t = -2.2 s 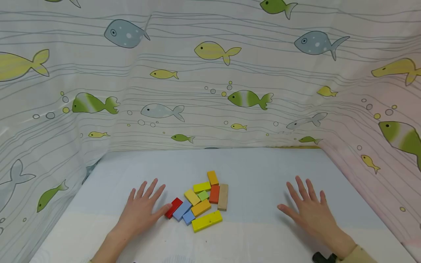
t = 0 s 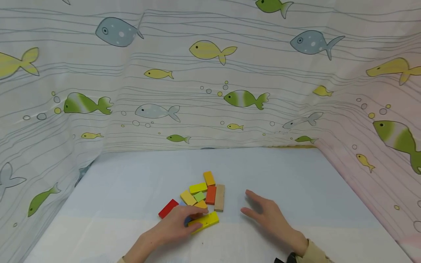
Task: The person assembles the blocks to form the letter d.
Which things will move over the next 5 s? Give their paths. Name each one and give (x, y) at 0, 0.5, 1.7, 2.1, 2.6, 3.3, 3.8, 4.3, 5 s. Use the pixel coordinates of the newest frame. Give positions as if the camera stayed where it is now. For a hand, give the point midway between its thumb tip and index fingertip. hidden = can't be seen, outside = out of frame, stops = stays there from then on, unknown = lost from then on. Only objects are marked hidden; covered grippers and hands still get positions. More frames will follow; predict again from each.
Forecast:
long yellow block: (204, 222) (205, 226) (208, 233) (208, 233) (209, 234) (212, 236) (216, 236) (223, 237) (237, 238)
natural wood block: (220, 197) (220, 197) (220, 197) (220, 197) (220, 198) (221, 200) (227, 201) (232, 201) (241, 202)
left hand: (202, 222) (201, 225) (202, 236) (202, 234) (204, 235) (208, 236) (213, 236) (219, 238) (234, 240)
right hand: (241, 201) (231, 204) (218, 200) (217, 199) (217, 200) (219, 201) (225, 203) (231, 203) (240, 204)

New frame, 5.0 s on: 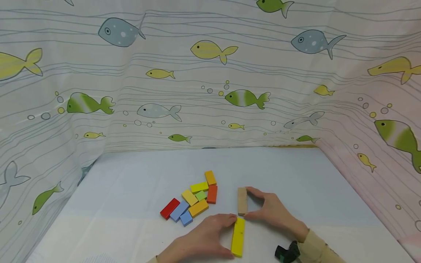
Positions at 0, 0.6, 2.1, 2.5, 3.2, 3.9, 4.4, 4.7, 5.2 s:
long yellow block: (238, 237) (248, 234) (254, 236) stops
left hand: (234, 238) (245, 236) (249, 238) unknown
right hand: (241, 203) (246, 201) (248, 198) (247, 199) (247, 200) (249, 210) (249, 213) stops

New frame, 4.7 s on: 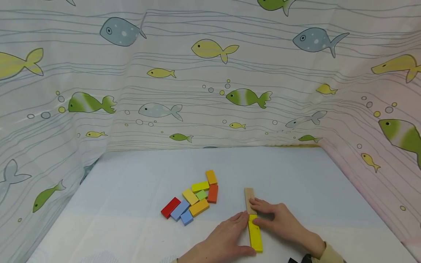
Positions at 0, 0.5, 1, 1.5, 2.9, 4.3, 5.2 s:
left hand: (251, 235) (250, 234) (240, 228) (222, 217) (211, 197) stops

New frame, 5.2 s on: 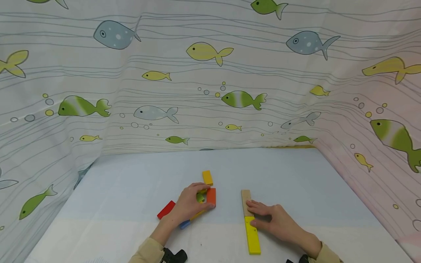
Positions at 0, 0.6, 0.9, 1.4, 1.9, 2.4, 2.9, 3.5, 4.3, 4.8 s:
red-orange block: (211, 197) (215, 197) (220, 195) (227, 195) (234, 192) (239, 189) (242, 183) stops
left hand: (208, 197) (212, 196) (217, 195) (225, 195) (232, 192) (237, 188) (240, 183) stops

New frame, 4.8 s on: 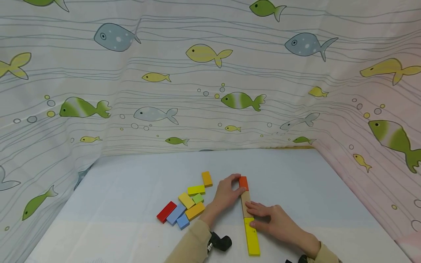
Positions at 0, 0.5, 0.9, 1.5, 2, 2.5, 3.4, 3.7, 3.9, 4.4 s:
left hand: (239, 182) (239, 181) (236, 183) (223, 196) (198, 198) (177, 200) (163, 210) stops

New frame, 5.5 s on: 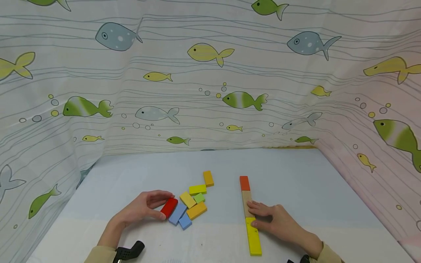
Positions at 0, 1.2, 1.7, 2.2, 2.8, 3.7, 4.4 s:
dark red block: (169, 208) (168, 198) (174, 194) (193, 191) (210, 191) (237, 183) (242, 175)
left hand: (164, 206) (163, 196) (170, 192) (190, 189) (207, 190) (235, 181) (239, 172)

